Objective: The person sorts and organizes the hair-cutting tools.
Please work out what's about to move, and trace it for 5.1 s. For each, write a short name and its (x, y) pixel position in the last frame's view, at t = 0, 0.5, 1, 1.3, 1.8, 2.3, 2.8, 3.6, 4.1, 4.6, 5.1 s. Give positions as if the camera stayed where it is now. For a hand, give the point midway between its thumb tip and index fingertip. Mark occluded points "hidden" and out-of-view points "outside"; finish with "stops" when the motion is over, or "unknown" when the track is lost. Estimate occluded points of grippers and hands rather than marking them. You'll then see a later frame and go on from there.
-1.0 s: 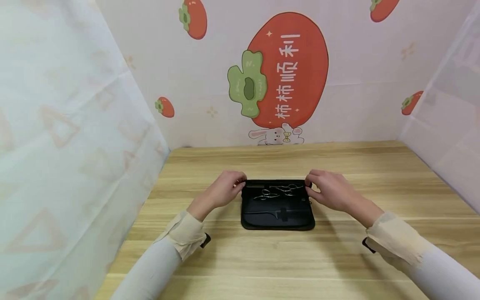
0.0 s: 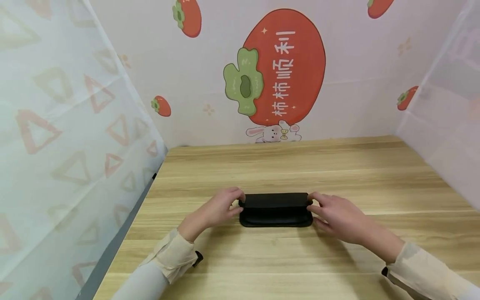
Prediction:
left hand: (240, 207) (242, 220) (251, 218) (265, 215) (274, 218) stops
right hand: (308, 217) (310, 229) (310, 203) (307, 198) (308, 200) (316, 206) (311, 205) (317, 222) (305, 231) (283, 231) (282, 230)

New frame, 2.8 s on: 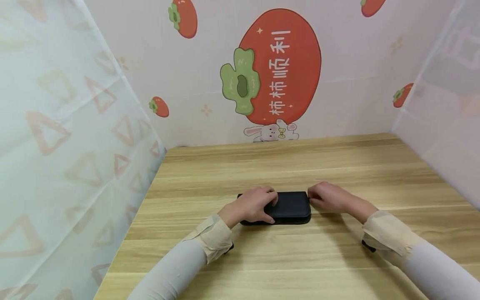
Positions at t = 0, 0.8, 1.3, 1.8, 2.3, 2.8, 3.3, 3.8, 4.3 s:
left hand: (271, 216) (270, 216) (270, 215) (271, 214) (273, 216) (277, 226) (277, 227) (269, 226) (244, 224)
right hand: (308, 202) (314, 220) (302, 228) (280, 228) (279, 227) (280, 227) (278, 208) stops

